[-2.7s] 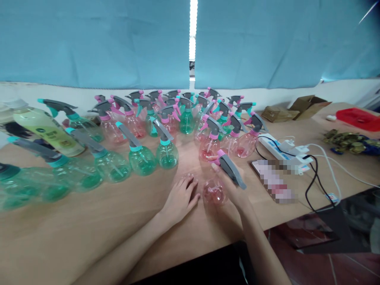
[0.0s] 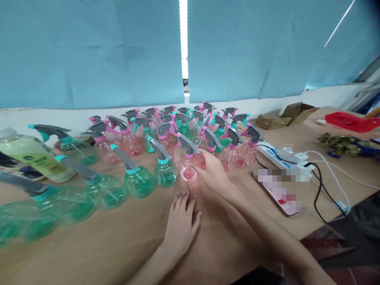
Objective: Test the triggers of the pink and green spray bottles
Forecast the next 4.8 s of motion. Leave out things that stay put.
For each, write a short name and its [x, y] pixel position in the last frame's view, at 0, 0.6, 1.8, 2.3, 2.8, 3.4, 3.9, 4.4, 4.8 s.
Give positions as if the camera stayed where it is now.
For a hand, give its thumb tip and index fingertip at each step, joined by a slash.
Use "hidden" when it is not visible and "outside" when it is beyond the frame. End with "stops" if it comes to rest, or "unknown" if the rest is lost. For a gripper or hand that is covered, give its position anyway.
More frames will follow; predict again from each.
pink spray bottle: [207, 153] [209, 157] [234, 203] [234, 204] [231, 200] [231, 201] [231, 202] stops
right hand: [193, 163]/[195, 152] [204, 154]/[211, 150] [221, 182]/[220, 176] [225, 183]/[226, 188] [222, 183]/[220, 173] [223, 183]/[218, 172] [223, 181]/[220, 176] [223, 180]/[222, 182] [223, 183]/[221, 177]

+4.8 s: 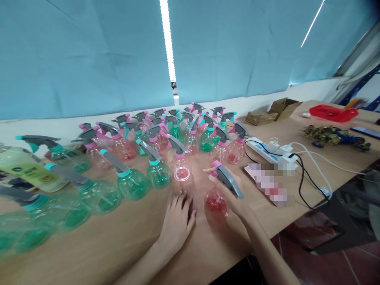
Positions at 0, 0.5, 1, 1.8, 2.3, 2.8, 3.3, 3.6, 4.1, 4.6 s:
right hand: [210, 179]/[209, 173] [210, 180]/[208, 171] [210, 181]/[207, 169] [211, 178]/[214, 187] [210, 181]/[206, 173] [212, 182]/[207, 175] [209, 178]/[208, 181] [209, 179]/[210, 184] [207, 181]/[202, 173] [208, 180]/[205, 177]

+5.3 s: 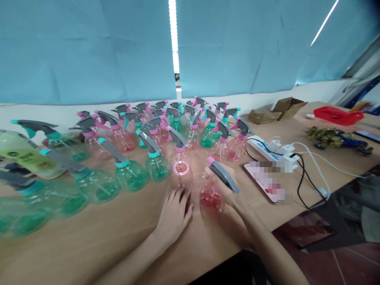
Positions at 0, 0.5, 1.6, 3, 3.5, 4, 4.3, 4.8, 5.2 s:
pink spray bottle: [214, 192] [215, 192] [201, 157] [200, 152] stops
pink spray bottle: [222, 146] [222, 146] [222, 146] [237, 148] [247, 189] [229, 202] [215, 213] [214, 198] [217, 194]
right hand: [207, 170]/[208, 178] [205, 179]/[202, 170] [200, 156]/[205, 149] [225, 155]/[230, 151] [228, 193]/[237, 179] unknown

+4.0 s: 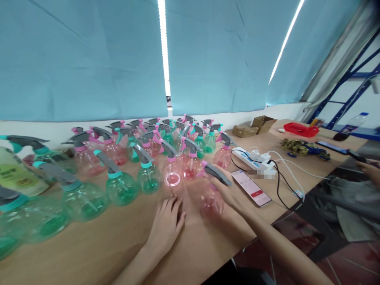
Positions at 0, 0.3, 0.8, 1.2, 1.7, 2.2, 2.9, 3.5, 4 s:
pink spray bottle: [213, 196] [201, 204] [201, 195] [204, 192] [207, 189] [208, 189] [203, 192] [202, 190] hidden

